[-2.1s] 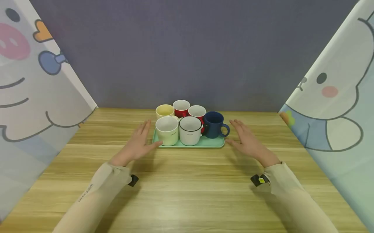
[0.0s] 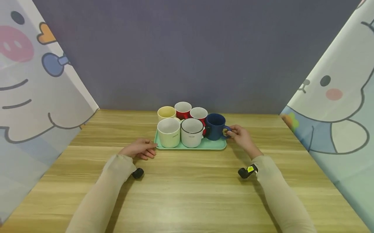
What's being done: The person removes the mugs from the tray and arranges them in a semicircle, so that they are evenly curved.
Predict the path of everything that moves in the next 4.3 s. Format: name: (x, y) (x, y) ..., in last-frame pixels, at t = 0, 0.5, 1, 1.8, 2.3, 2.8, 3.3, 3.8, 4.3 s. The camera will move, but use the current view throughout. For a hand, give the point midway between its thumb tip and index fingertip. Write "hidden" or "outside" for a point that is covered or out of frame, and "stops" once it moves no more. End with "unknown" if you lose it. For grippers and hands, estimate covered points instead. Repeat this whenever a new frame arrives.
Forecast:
dark blue mug: (216, 127) (220, 123) (231, 123) (239, 132) (238, 135) stops
right hand: (229, 131) (235, 129) (247, 129) (258, 138) (258, 140) (256, 142) (263, 137) (263, 125) (237, 120)

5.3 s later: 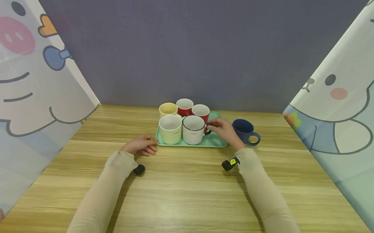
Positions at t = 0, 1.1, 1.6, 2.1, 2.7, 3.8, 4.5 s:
white mug with black rim and handle: (193, 130) (194, 131) (196, 130) (202, 123) (217, 112) (242, 101) (249, 105)
right hand: (208, 126) (209, 127) (212, 124) (220, 117) (237, 107) (262, 101) (270, 106)

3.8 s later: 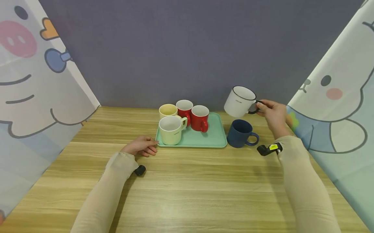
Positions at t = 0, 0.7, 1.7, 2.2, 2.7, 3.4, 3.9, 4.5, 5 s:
white mug with black rim and handle: (240, 102) (248, 106) (248, 119) stops
right hand: (260, 101) (268, 107) (265, 122) (264, 124) (264, 124) (259, 111) (226, 115) (196, 122) (186, 121)

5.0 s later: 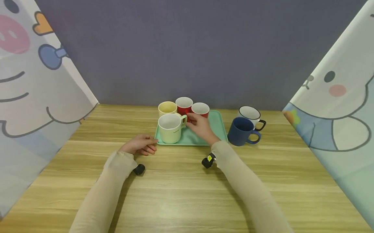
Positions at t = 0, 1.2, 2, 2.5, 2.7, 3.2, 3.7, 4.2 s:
pale green mug: (170, 128) (170, 128) (171, 128) (171, 128) (172, 128) (176, 123) (191, 110) (208, 101)
right hand: (185, 119) (184, 126) (184, 128) (185, 127) (185, 127) (191, 122) (208, 112) (226, 104)

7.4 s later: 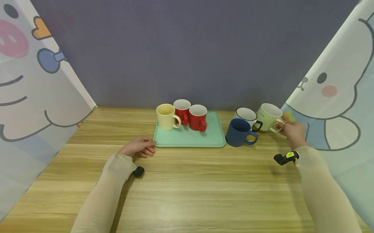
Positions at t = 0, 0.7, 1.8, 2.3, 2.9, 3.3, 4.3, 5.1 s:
right hand: (282, 123) (276, 126) (282, 119) (258, 117) (225, 122) (209, 126) (201, 124) (207, 123)

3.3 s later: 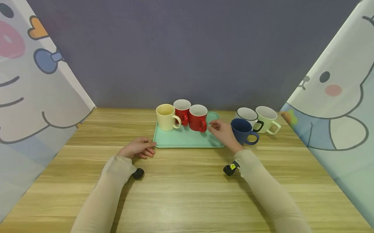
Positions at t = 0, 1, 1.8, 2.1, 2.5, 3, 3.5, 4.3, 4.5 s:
red mug with white inside: (198, 118) (198, 118) (199, 118) (203, 115) (211, 110) (226, 104) (246, 98) (274, 103) (282, 105)
right hand: (209, 126) (201, 125) (208, 123) (211, 119) (222, 115) (238, 109) (260, 105) (289, 110) (297, 112)

